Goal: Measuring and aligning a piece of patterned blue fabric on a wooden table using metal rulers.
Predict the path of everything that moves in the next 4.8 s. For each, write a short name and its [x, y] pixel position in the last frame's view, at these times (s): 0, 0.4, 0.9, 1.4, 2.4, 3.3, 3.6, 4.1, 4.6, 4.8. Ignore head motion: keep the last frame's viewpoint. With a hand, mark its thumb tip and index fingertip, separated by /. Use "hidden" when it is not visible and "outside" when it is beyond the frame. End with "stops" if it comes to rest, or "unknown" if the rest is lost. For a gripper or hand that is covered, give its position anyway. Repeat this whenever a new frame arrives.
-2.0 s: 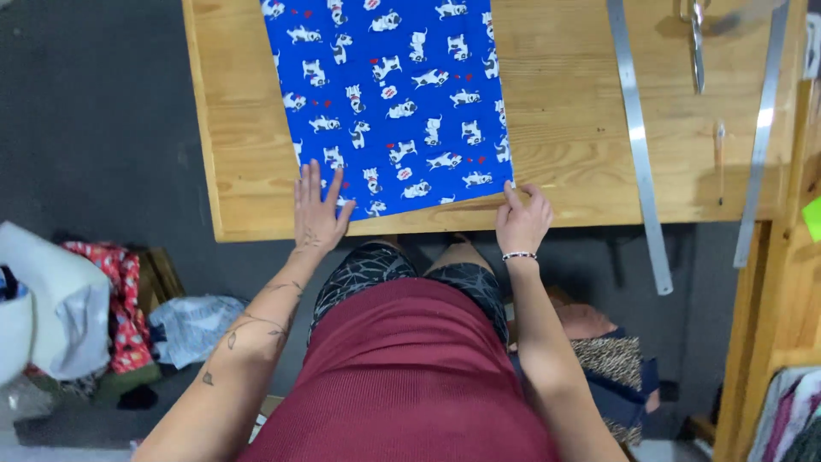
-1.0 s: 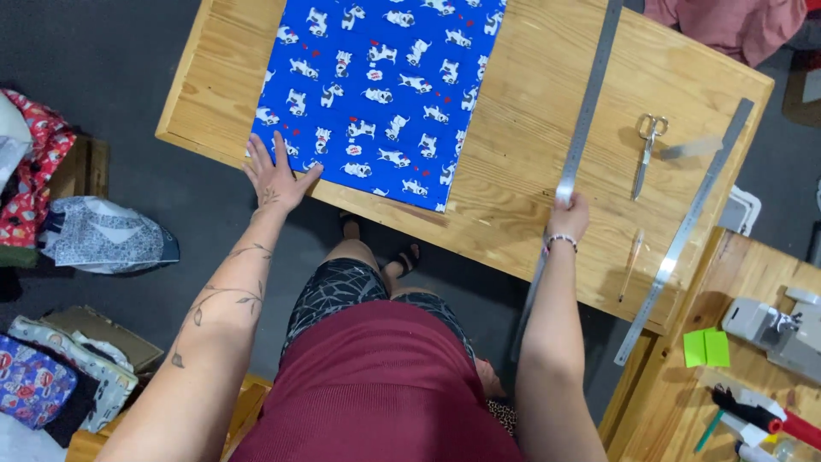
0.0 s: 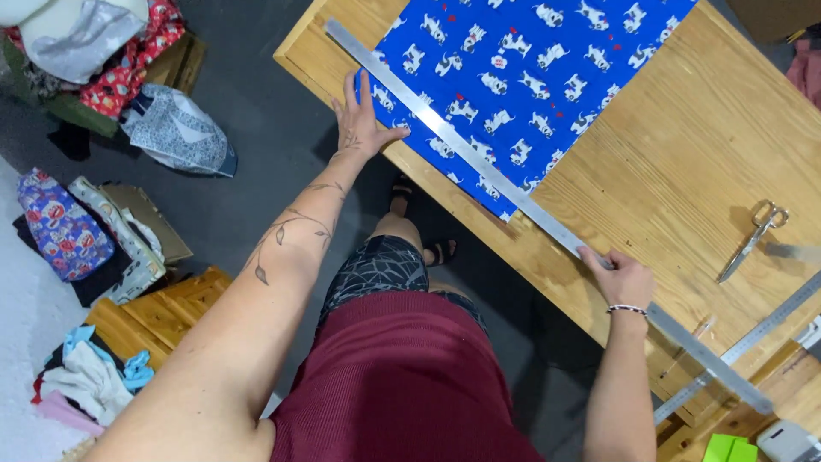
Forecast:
long metal ruler: [529, 208] [544, 221] [547, 220] [550, 222] [568, 227] [586, 227] [573, 219] stops
left hand: [412, 129]/[365, 69] [408, 127]/[387, 87] [409, 127]/[390, 93] [412, 128]/[386, 80] [410, 121]/[384, 74] [415, 122]/[404, 86] [488, 181]/[508, 162] [505, 190]/[525, 162] stops
right hand: [580, 249]/[606, 277] [603, 264]/[624, 296] [614, 269]/[624, 298] [611, 279]/[624, 280] [538, 224]/[551, 209] [546, 201]/[551, 197] [504, 201]/[507, 208] [504, 200]/[504, 208] [504, 203]/[509, 203] [499, 209]/[506, 209]

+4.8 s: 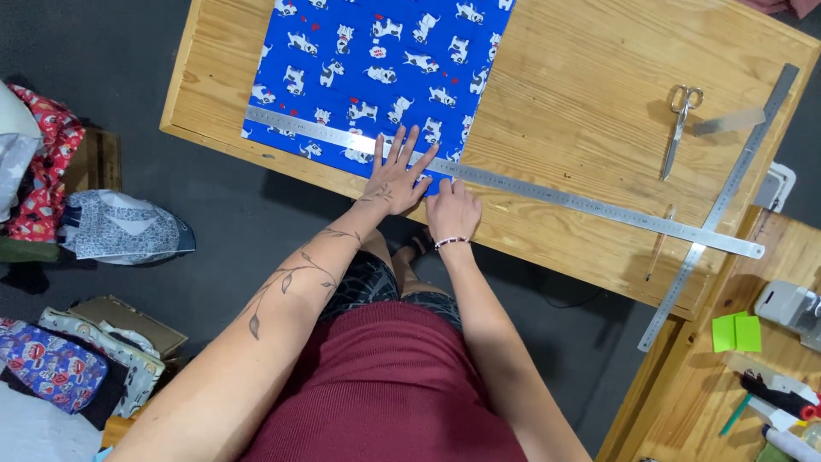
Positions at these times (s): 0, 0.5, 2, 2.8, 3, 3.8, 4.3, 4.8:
blue dog-print fabric: [384, 54] [384, 54] [384, 54] [384, 54] [384, 54] [391, 12] [392, 18] [394, 11]
long metal ruler: [505, 184] [505, 184] [511, 173] [582, 112] [577, 106] [566, 140] stops
left hand: [432, 177]/[440, 145] [433, 177]/[441, 145] [433, 139]/[430, 132] [385, 56]/[379, 27] [340, 72]/[328, 48] [296, 6]/outside outside [304, 11]/outside
right hand: [437, 196]/[444, 193] [437, 190]/[456, 180] [511, 178]/[524, 164] [565, 120]/[585, 100] [566, 132]/[586, 116] [472, 129]/[480, 127] [462, 131]/[474, 124] [461, 132]/[471, 124]

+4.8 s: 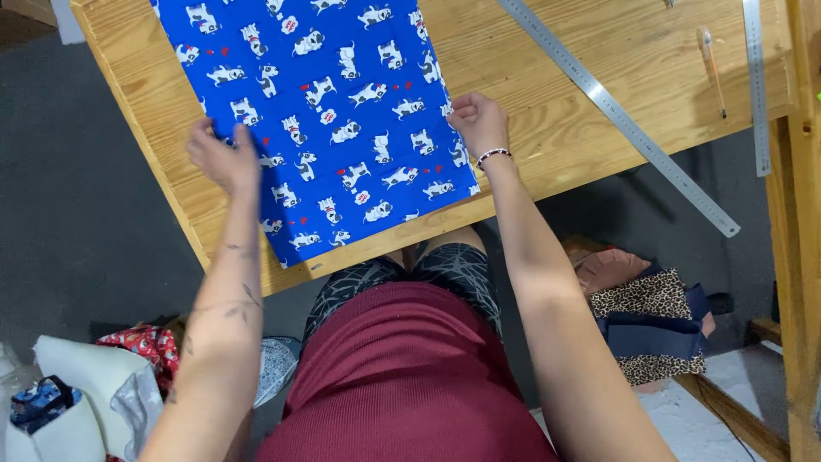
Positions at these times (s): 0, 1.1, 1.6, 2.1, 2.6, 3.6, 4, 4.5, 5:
blue dog-print fabric: [321, 77] [323, 98] stops
left hand: [246, 130]/[217, 123] [448, 220]/[456, 182] [447, 227]/[463, 197] [441, 232]/[454, 197] [449, 204]/[447, 195] [447, 199]/[466, 190] [453, 206]/[466, 191] [463, 199]/[465, 190] [467, 207]/[464, 191]
right hand: [449, 120]/[453, 106] [467, 170]/[465, 160] [456, 227]/[457, 198] [459, 223]/[456, 198] [459, 221]/[455, 198] [527, 110]/[535, 109] [484, 162]/[482, 160] [481, 178]/[478, 174] [480, 171]/[478, 169]

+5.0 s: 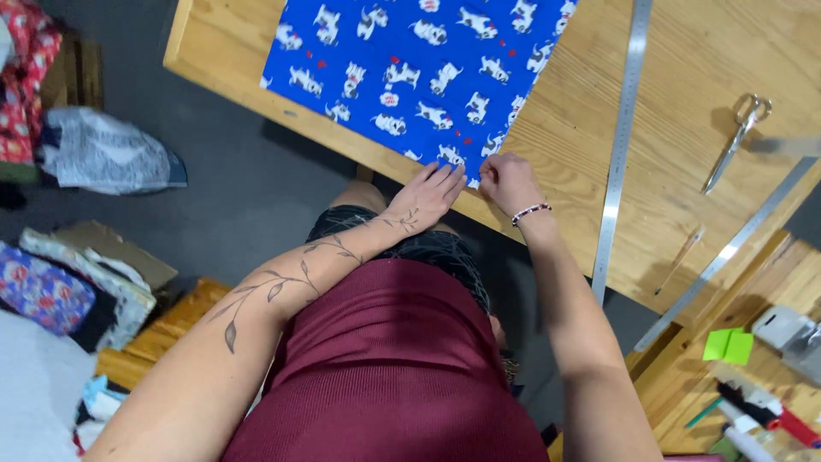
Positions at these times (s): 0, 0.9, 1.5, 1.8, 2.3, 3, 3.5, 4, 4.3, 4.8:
blue dog-print fabric: [421, 51] [421, 51] [429, 76] [430, 80] [427, 82] [433, 82] outside outside outside outside
left hand: [453, 191]/[463, 177] [444, 199]/[461, 168] [444, 200]/[454, 163] [444, 204]/[452, 170] [445, 201]/[445, 178] [445, 205]/[443, 182] [457, 208]/[469, 171] [476, 173]/[488, 153] [477, 171]/[509, 137] [455, 12]/outside
right hand: [482, 176]/[482, 173] [475, 172]/[476, 171] [465, 167]/[465, 166] [460, 164]/[463, 162] [463, 163]/[465, 165] [459, 158]/[481, 151] [501, 194]/[507, 194] [471, 205]/[470, 181] [474, 182]/[476, 169] [434, 121]/[472, 92]

